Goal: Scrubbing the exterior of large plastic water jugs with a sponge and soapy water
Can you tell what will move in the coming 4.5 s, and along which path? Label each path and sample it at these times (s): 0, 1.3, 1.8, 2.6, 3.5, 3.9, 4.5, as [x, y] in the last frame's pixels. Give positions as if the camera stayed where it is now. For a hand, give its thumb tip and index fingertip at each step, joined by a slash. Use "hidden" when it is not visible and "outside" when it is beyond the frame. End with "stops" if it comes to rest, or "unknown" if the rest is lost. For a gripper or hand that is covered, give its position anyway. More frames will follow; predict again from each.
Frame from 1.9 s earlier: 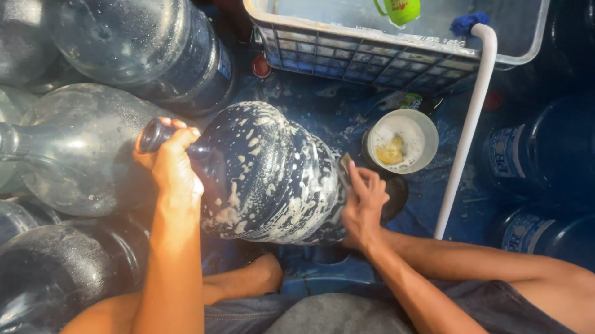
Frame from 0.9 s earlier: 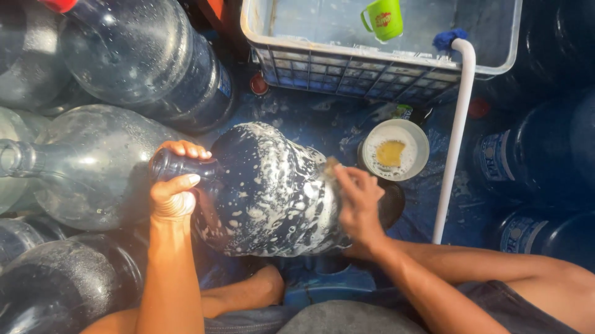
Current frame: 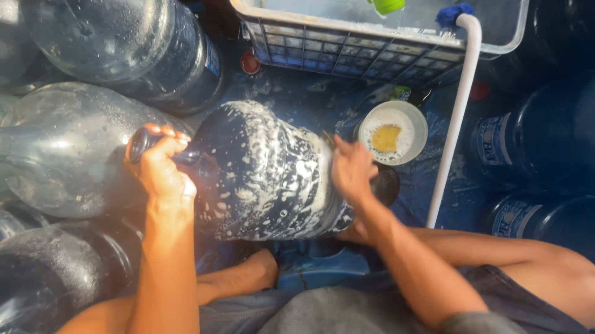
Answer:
soapy blue water jug: [265, 173] [262, 169] [262, 157] [263, 157] [252, 168] [249, 186] [246, 180]
small brown scrubbing sponge: [329, 141] [348, 171] [380, 130] [339, 173] [332, 166] [334, 172] [375, 135]
left hand: [174, 144]/[155, 131] [194, 158]/[164, 133] [159, 142]/[140, 122] [165, 131]/[143, 130] [167, 127]/[147, 124] [171, 137]/[156, 129] [178, 142]/[161, 129]
right hand: [340, 152]/[338, 137] [354, 176]/[353, 160] [385, 143]/[387, 133] [330, 194]/[343, 167] [340, 184]/[333, 159] [338, 186]/[332, 161] [375, 162]/[373, 138]

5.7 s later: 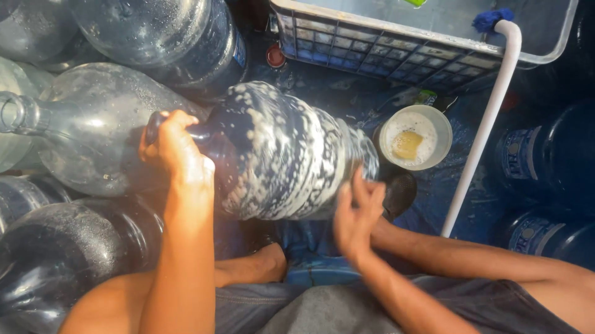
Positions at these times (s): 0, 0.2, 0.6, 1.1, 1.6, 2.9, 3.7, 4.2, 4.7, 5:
soapy blue water jug: [284, 153] [283, 154] [280, 159] [279, 168] [270, 170] [275, 164] [272, 165] [272, 166] [284, 147] [274, 140]
small brown scrubbing sponge: [356, 173] [353, 182] [347, 186] [353, 167] [340, 168] [343, 139] [359, 158] [361, 169] [372, 145] [328, 198]
left hand: [192, 115]/[168, 110] [188, 120]/[165, 116] [188, 121]/[164, 117] [197, 130]/[178, 120] [195, 132]/[175, 116] [194, 133]/[179, 119] [177, 138]/[163, 129] [174, 137]/[162, 131] [211, 133]/[188, 118] [169, 122]/[159, 122]
right hand: [343, 185]/[352, 170] [340, 189]/[350, 175] [351, 193]/[356, 176] [351, 191]/[351, 167] [349, 192]/[339, 167] [350, 158]/[353, 144] [361, 174]/[366, 156] [357, 190]/[363, 170] [368, 159]/[373, 143] [333, 200]/[345, 183]

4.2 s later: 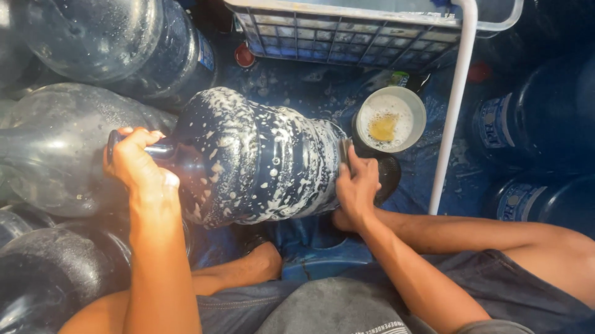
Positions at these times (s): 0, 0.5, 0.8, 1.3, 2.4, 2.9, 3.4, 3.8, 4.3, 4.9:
soapy blue water jug: [253, 160] [259, 139] [252, 132] [270, 114] [295, 122] [286, 107] [273, 94] [270, 92] [266, 96] [276, 96]
small brown scrubbing sponge: [345, 151] [354, 126] [316, 185] hidden hidden hidden hidden [386, 109] [316, 170] [291, 158]
left hand: [145, 141]/[131, 136] [180, 133]/[153, 120] [138, 126]/[128, 128] [94, 141]/[79, 141] [262, 98]/[220, 26] [256, 83]/[255, 36] [298, 94]/[270, 28] [294, 91]/[266, 29] [289, 77]/[251, 28] [301, 84]/[267, 31]
right hand: [344, 173]/[347, 152] [352, 140]/[356, 123] [321, 186]/[331, 168] [377, 151]/[373, 144] [332, 169]/[322, 131] [316, 205]/[308, 192] [396, 133]/[393, 124] [384, 139]/[398, 98] [334, 167]/[336, 149] [313, 191]/[298, 128]

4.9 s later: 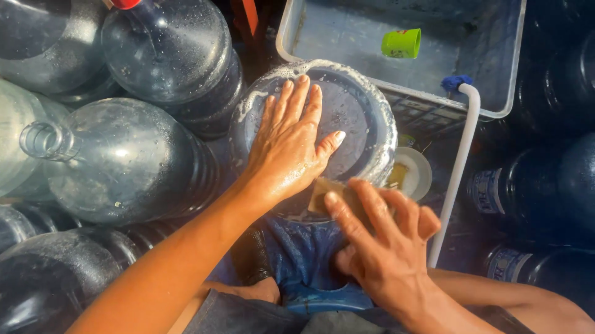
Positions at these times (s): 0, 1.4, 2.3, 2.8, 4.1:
soapy blue water jug: [312, 141] [405, 207] [314, 149] [313, 151] [319, 167]
small brown scrubbing sponge: [331, 198] [408, 248] [394, 168] [365, 155] [421, 145]
left hand: [337, 134]/[313, 88] [430, 202]/[417, 153] [332, 148]/[316, 98] [337, 155]/[326, 105] [334, 191]/[340, 131]
right hand: [345, 230]/[344, 173] [428, 252]/[437, 237] [380, 198]/[392, 177] [384, 198]/[356, 162] [404, 175]/[405, 144]

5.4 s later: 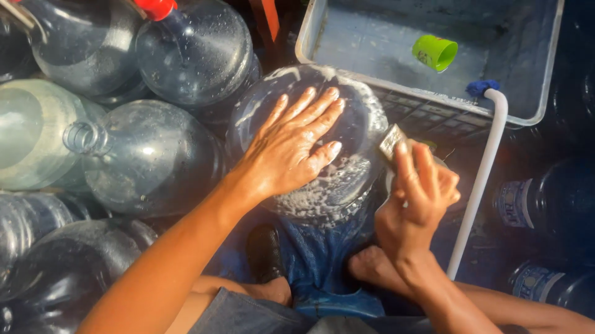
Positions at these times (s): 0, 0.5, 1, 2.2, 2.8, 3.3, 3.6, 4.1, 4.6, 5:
soapy blue water jug: [307, 146] [313, 146] [321, 150] [310, 141] [312, 144] [316, 145] [314, 152] [326, 177] [355, 174] [345, 177]
small brown scrubbing sponge: [394, 145] [356, 169] [343, 191] [366, 194] [353, 198] [393, 132] [392, 132] [349, 194] [325, 176] [321, 210]
left hand: [336, 143]/[341, 101] [334, 148]/[352, 118] [338, 163]/[363, 139] [323, 156]/[348, 123] [321, 167]/[349, 151] [317, 173]/[345, 162] [315, 176]/[333, 147] [312, 173]/[327, 145] [307, 159]/[316, 108] [291, 145]/[313, 102]
right hand: [384, 187]/[378, 159] [374, 196]/[358, 165] [379, 209]/[370, 172] [369, 204]/[376, 196] [363, 213]/[368, 194] [383, 180]/[378, 145] [377, 214]/[372, 144] [370, 264]/[355, 198] [380, 200]/[341, 159] [367, 220]/[326, 187]

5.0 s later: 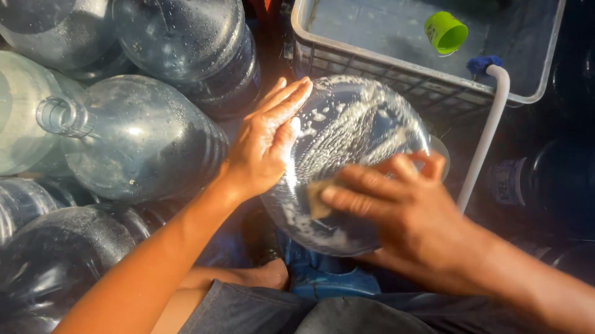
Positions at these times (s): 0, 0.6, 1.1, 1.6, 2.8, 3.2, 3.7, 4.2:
soapy blue water jug: [344, 164] [333, 159] [314, 157] [318, 150] [303, 135] [296, 122] [296, 123] [291, 124]
small brown scrubbing sponge: [321, 199] [323, 172] [335, 198] [372, 199] [405, 156] [362, 179] [362, 181] [378, 151]
left hand: [288, 131]/[310, 85] [275, 126]/[296, 79] [254, 120]/[278, 70] [255, 113]/[276, 62] [335, 140]/[318, 79] [336, 114]/[302, 65] [337, 98]/[297, 58] [328, 107]/[291, 65]
right hand: [367, 207]/[326, 174] [375, 200]/[333, 164] [366, 234]/[342, 197] [379, 218]/[377, 196] [378, 184]/[388, 173] [349, 193]/[360, 179] [342, 186]/[348, 180] [357, 177]/[370, 154]

